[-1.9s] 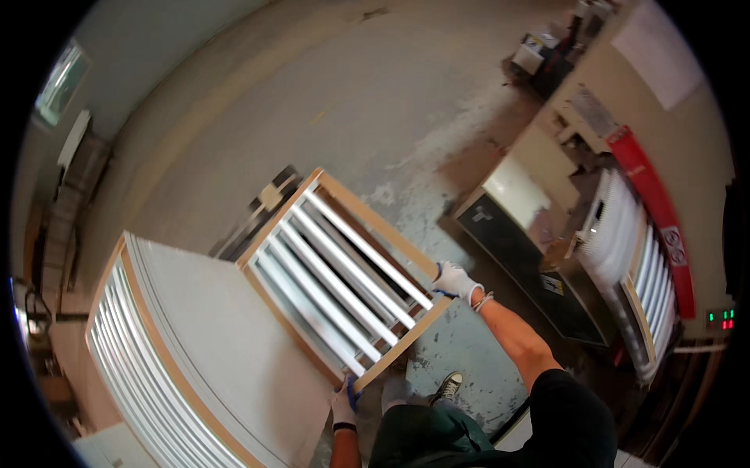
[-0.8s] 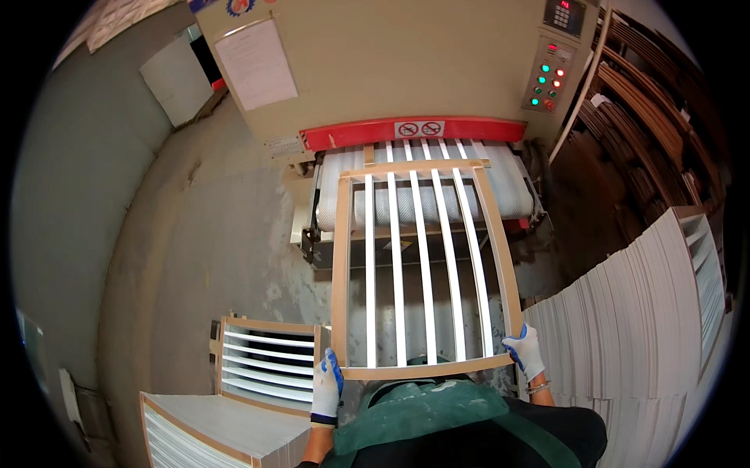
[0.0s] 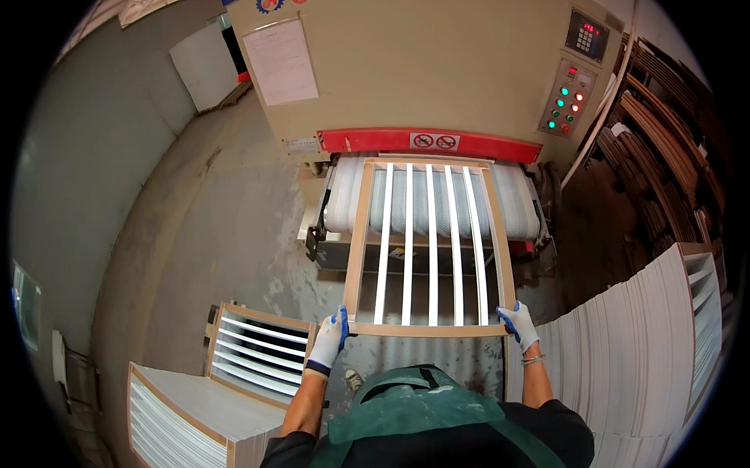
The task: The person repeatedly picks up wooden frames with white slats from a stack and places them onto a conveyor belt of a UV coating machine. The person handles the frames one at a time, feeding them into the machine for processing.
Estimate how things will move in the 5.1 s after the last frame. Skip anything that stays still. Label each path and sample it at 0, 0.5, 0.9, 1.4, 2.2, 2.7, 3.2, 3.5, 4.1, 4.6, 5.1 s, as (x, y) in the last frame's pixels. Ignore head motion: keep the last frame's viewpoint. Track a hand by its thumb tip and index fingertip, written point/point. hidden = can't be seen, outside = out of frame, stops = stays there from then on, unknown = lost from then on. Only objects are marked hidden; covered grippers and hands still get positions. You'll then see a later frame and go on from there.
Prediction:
wooden frame with white slats: (430, 240) (429, 227) (429, 229) (436, 254) (441, 275) (438, 275) (436, 271) (437, 270) (440, 246) (442, 226) (440, 214)
wooden frame with white slats: (430, 242) (425, 217) (454, 161) (454, 161) (454, 161) (454, 161) (454, 161) (454, 161) (454, 161) hidden hidden
left hand: (344, 324)/(342, 308) (345, 305)/(342, 283) (343, 288)/(354, 297) (351, 337)/(352, 330) (356, 354)/(350, 355) (353, 363)/(354, 352) (360, 354)/(356, 356) (359, 350)/(354, 351) (353, 331)/(359, 315) (348, 330)/(358, 333) (339, 376)/(338, 368)
right hand: (500, 308)/(503, 311) (504, 286)/(502, 285) (497, 286)/(499, 282) (504, 324)/(507, 323) (507, 346)/(513, 342) (506, 346)/(512, 344) (507, 344)/(516, 341) (504, 342)/(518, 335) (509, 312)/(524, 288) (511, 288)/(523, 265) (533, 266)/(537, 256)

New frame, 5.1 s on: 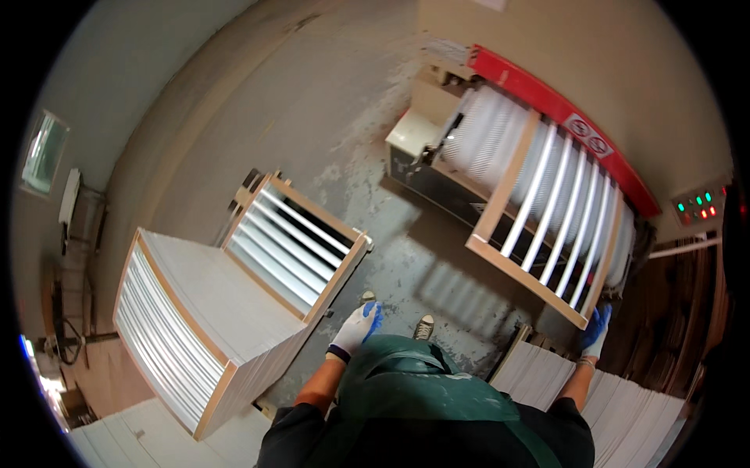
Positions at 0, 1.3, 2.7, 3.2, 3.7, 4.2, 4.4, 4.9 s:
wooden frame with white slats: (558, 213) (582, 165) (582, 165) (582, 165) hidden hidden hidden hidden
wooden frame with white slats: (293, 248) (275, 228) (550, 293) (565, 268) (571, 243) (558, 242) (554, 257) (561, 285)
wooden frame with white slats: hidden (284, 235) (537, 284) (552, 262) (560, 236) (570, 213) stops
left hand: (374, 317)/(375, 306) (315, 325)/(309, 316) (394, 294)/(389, 298) (414, 264)/(410, 265) (437, 256)/(432, 255) (447, 252)/(445, 260) (436, 274)/(436, 278) (424, 304)/(422, 299)
right hand: (593, 312)/(599, 304) (349, 226)/(355, 216) (524, 372)/(528, 371) (546, 358)/(542, 357) (563, 338)/(558, 338) (560, 342)/(558, 340) (552, 359)/(549, 359) (537, 379)/(536, 380)

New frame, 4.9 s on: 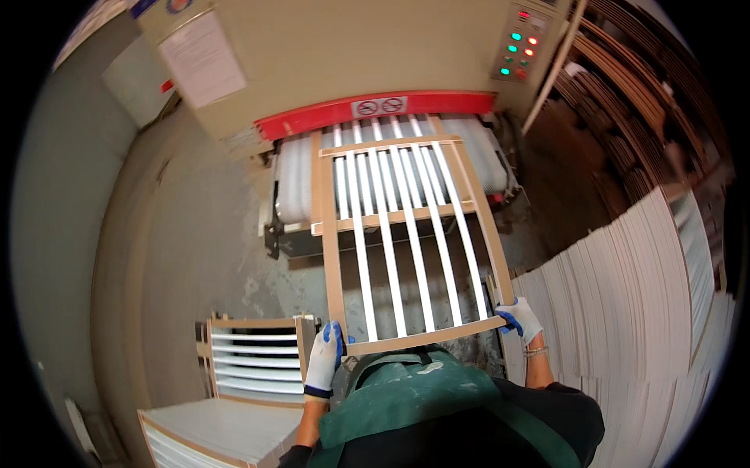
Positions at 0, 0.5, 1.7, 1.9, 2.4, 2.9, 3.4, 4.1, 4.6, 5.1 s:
wooden frame with white slats: (409, 238) (416, 242) (418, 246) (418, 236) (415, 215) (400, 194) (378, 181) stops
wooden frame with white slats: hidden hidden hidden hidden (255, 360) (255, 360) (255, 360) (251, 364) (233, 357) (249, 294)
wooden frame with white slats: hidden hidden hidden hidden hidden hidden hidden (230, 366) (196, 362) (185, 328)
left hand: (337, 333)/(338, 330) (343, 345)/(339, 336) (345, 340)/(346, 344) (343, 335)/(339, 326) (335, 316)/(336, 297) (342, 292)/(336, 272) (321, 327)/(329, 319) (328, 411)/(336, 411) (316, 406)/(314, 409) (298, 396)/(291, 387)
right hand: (497, 307)/(499, 308) (498, 318)/(502, 317) (500, 317)/(502, 317) (498, 308)/(501, 308) (492, 282)/(494, 284) (507, 252)/(501, 253) (401, 303)/(403, 309) (300, 325)/(297, 315) (268, 323)/(266, 312) (378, 308)/(381, 284)

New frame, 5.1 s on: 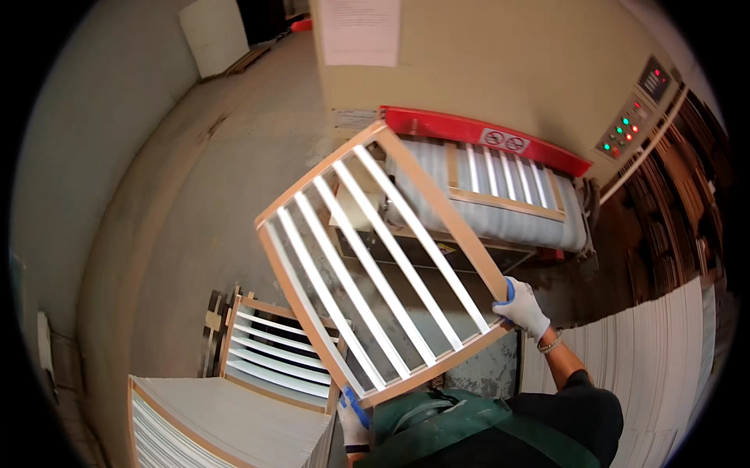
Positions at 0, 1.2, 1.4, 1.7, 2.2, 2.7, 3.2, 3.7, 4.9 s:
wooden frame with white slats: (377, 263) (513, 262) (509, 252) (513, 240) (505, 236) (515, 261) (515, 279) stops
wooden frame with white slats: (377, 267) (582, 274) (571, 263) (575, 248) (582, 220) stops
left hand: (365, 392)/(354, 382) (405, 342)/(403, 330) (401, 333)/(400, 320) (414, 302)/(416, 323) (411, 301)/(411, 305) (422, 343)/(423, 332) (427, 359)/(418, 366) (426, 360)/(419, 368) (434, 362)/(423, 364)
right hand: (495, 306)/(499, 285) (553, 336)/(553, 336) (555, 331)/(552, 334) (556, 315)/(556, 323) (554, 308)/(552, 308) (556, 339)/(556, 337) (555, 358)/(557, 355) stops

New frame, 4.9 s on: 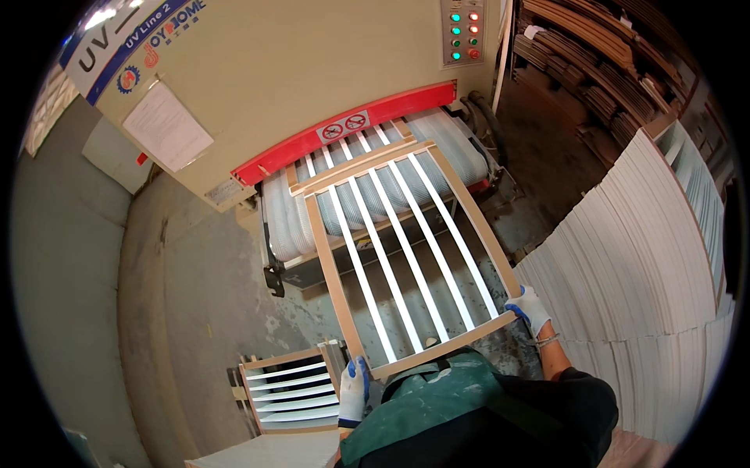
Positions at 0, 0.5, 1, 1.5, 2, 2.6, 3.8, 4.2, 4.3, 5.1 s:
wooden frame with white slats: (404, 254) (399, 234) (390, 212) (380, 202) (384, 175) (384, 175) (384, 175) (384, 175) (384, 175) hidden
wooden frame with white slats: hidden (290, 393) (290, 393) (290, 393) (290, 393) (283, 396) outside outside outside outside
wooden frame with white slats: hidden hidden hidden hidden hidden (257, 399) outside hidden hidden hidden
left hand: (362, 363)/(362, 365) (353, 349)/(348, 334) (351, 319)/(346, 310) (331, 320)/(344, 314) (368, 404)/(363, 403) (364, 421)/(362, 423) outside outside outside outside
right hand: (507, 302)/(512, 295) (500, 275)/(513, 250) (489, 251)/(493, 224) (485, 220)/(483, 199) (412, 318)/(417, 314) (327, 351)/(322, 342) outside outside outside outside

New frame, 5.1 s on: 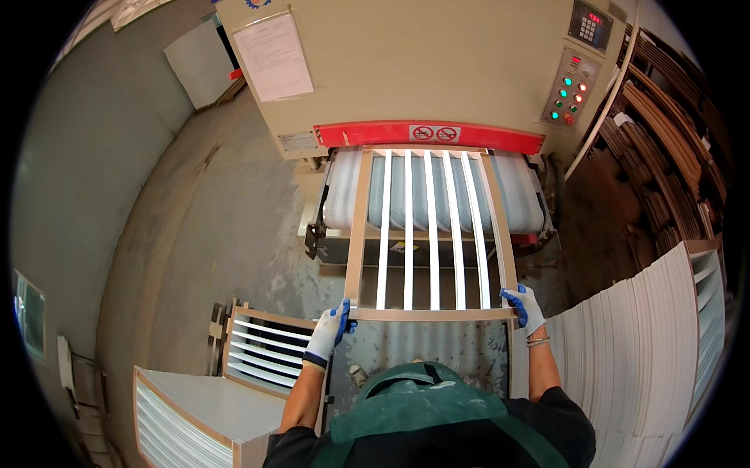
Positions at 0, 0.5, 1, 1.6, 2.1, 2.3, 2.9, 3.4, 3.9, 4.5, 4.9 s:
wooden frame with white slats: (431, 227) (418, 209) (426, 222) (428, 224) (429, 221) (430, 220) (428, 212) (429, 206) (433, 188) (416, 173) (403, 174)
wooden frame with white slats: (431, 229) (425, 128) (425, 128) (425, 128) (425, 128) (425, 128) (425, 128) (425, 128) (425, 128) hidden hidden
left hand: (349, 304)/(353, 317) (344, 281)/(349, 278) (342, 316)/(343, 295) (346, 315)/(346, 308) (351, 308)/(348, 311) (352, 309)/(348, 314) (354, 298)/(350, 303) (356, 286)/(353, 295) (358, 272)/(362, 253) (361, 221)/(372, 229) (334, 277)/(343, 278)
right hand: (504, 292)/(504, 288) (489, 271)/(490, 269) (497, 297)/(500, 295) (501, 302)/(503, 301) (500, 305)/(502, 306) (500, 304)/(502, 306) (497, 299)/(501, 299) (497, 284)/(503, 284) (512, 254)/(506, 257) (526, 234)/(515, 239) (415, 302)/(419, 308)

